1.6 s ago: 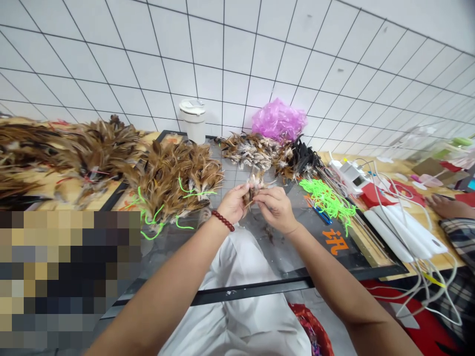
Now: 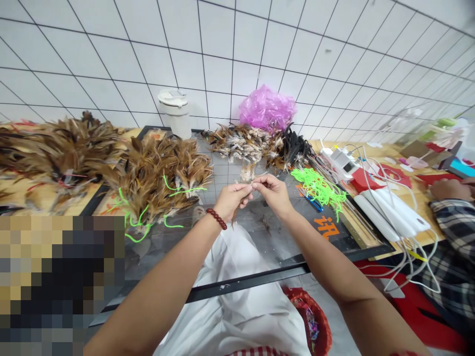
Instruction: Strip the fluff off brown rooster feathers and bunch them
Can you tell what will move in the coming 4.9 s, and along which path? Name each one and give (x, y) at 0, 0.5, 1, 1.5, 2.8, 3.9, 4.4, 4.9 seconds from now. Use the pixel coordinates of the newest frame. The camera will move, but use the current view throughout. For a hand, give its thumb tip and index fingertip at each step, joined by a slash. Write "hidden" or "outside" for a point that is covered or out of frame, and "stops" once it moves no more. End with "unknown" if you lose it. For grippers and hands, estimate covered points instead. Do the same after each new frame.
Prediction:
left hand: (257, 187)/(254, 192) (251, 184)/(251, 188) (243, 178)/(242, 182) (255, 186)/(254, 191) (257, 187)/(256, 194) (250, 182)/(249, 186) (253, 185)/(252, 190) (255, 185)/(254, 187)
right hand: (254, 185)/(253, 183) (261, 180)/(261, 181) (263, 187)/(259, 189) (258, 186)/(256, 187) (258, 183)/(255, 186) (256, 192)/(252, 193) (257, 187)/(252, 178) (260, 186)/(247, 178)

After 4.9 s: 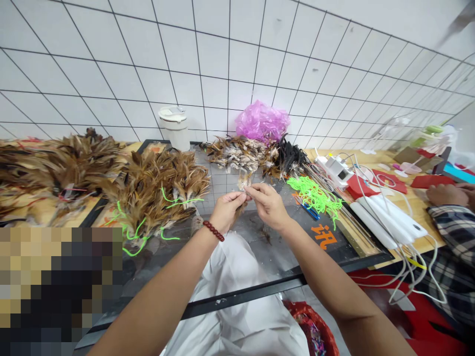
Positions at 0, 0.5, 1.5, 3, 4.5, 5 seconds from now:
left hand: (250, 195)/(250, 197) (240, 188)/(239, 191) (249, 194)/(247, 198) stops
right hand: (256, 196)/(243, 189) (262, 192)/(260, 192) (253, 194)/(252, 197) (248, 197)/(247, 195) (335, 289)/(353, 305) (326, 334)/(306, 326)

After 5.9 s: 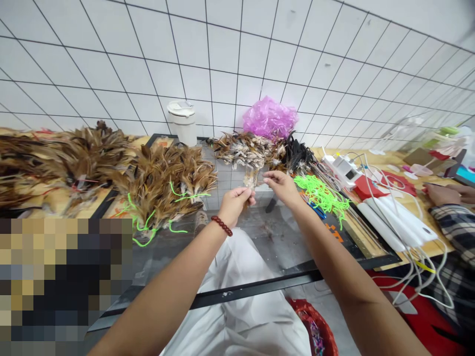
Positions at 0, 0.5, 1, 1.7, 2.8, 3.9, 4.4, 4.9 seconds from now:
small bunch of brown feathers: (247, 198) (244, 201) (242, 200) (252, 204) (237, 194) (250, 204) (253, 201) (252, 206)
left hand: (255, 189)/(254, 195) (249, 185)/(249, 190) (247, 184)/(246, 189) (261, 194)/(261, 196) (242, 182)/(242, 187) (257, 190)/(256, 195) (261, 193)/(259, 198) (264, 193)/(263, 199)
right hand: (265, 182)/(261, 179) (264, 185)/(265, 189) (254, 195)/(257, 188) (259, 194)/(258, 194) (256, 195)/(258, 192) (260, 188)/(261, 191) (262, 187)/(261, 186) (261, 189)/(261, 192)

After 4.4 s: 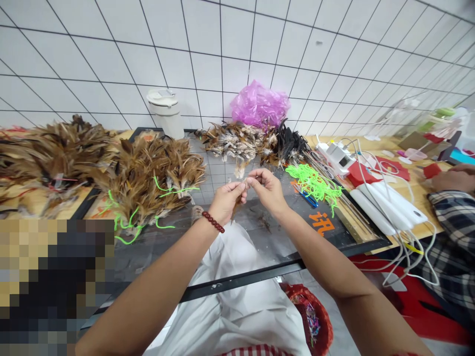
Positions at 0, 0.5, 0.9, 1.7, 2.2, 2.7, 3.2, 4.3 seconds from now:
small bunch of brown feathers: (240, 193) (240, 198) (223, 191) (224, 192) (238, 193) (241, 190) (242, 189) (225, 183)
light brown feather: hidden hidden (239, 172) (249, 186) (244, 186) hidden hidden hidden
small fluffy brown feather: hidden hidden hidden (231, 174) (231, 174) (231, 174) (231, 174) (245, 185)
left hand: (249, 184)/(248, 190) (251, 184)/(251, 190) (225, 170)/(226, 177) (226, 171)/(228, 178) (248, 184)/(247, 191) (247, 182)/(247, 188) (248, 183)/(247, 189) (226, 170)/(229, 179)
right hand: (250, 178)/(249, 177) (248, 180)/(249, 183) (251, 188)/(235, 182) (261, 178)/(255, 182) (250, 187)/(243, 175) (248, 183)/(246, 184) (248, 183)/(245, 177) (251, 179)/(252, 182)

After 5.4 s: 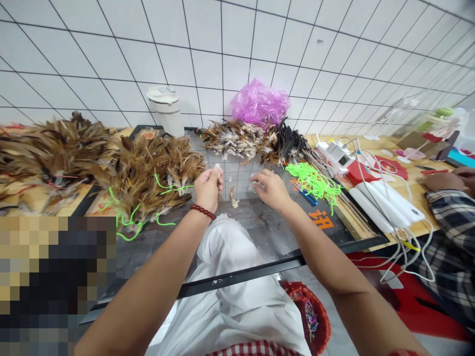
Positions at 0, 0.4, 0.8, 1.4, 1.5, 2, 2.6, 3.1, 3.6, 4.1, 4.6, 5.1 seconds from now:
small bunch of brown feathers: (217, 176) (217, 178) (235, 186) (236, 186) (237, 186) (240, 188) (241, 189) (245, 192) (238, 190) (240, 195) stops
small fluffy brown feather: (233, 197) (235, 202) (239, 189) hidden hidden hidden hidden hidden hidden hidden hidden hidden
left hand: (222, 167)/(223, 174) (219, 167)/(221, 176) (238, 174)/(238, 180) (238, 174)/(240, 179) (240, 174)/(241, 180) (245, 176)/(244, 182) (249, 179)/(246, 190) (251, 183)/(250, 191) (245, 179)/(245, 186) (253, 187)/(251, 192) (252, 184)/(250, 191) (249, 183)/(247, 189)
right hand: (256, 187)/(251, 184) (238, 202)/(235, 205) (240, 183)/(243, 190) (237, 184)/(243, 181) (238, 185)/(245, 180) (239, 188)/(246, 178) (244, 181)/(247, 180) (248, 181)/(247, 183) (242, 195)/(236, 172) (248, 180)/(246, 184) (250, 176)/(243, 174) (248, 180)/(241, 171)

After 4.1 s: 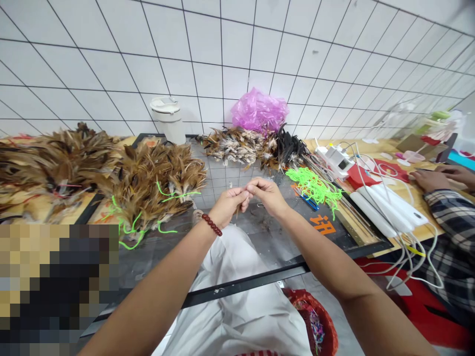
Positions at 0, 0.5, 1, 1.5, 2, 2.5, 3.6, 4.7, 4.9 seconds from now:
small bunch of brown feathers: (240, 202) (242, 202) (240, 200) (243, 202) (226, 197) (230, 195) (237, 198) (225, 193) (227, 193)
brown feather with white fluff: hidden hidden hidden hidden (245, 165) (237, 179) hidden hidden hidden
left hand: (253, 193)/(251, 198) (252, 190)/(250, 197) (250, 189)/(247, 195) (254, 192)/(252, 200) (226, 178)/(228, 182) (233, 181)/(235, 184) (244, 187)/(244, 196) (224, 177)/(226, 184) (226, 177)/(228, 183)
right hand: (248, 186)/(247, 190) (251, 182)/(243, 180) (249, 186)/(241, 177) (249, 186)/(251, 193) (251, 166)/(246, 166) (245, 178)/(241, 180) (244, 182)/(244, 187) (236, 170)/(239, 172) (232, 160)/(235, 162)

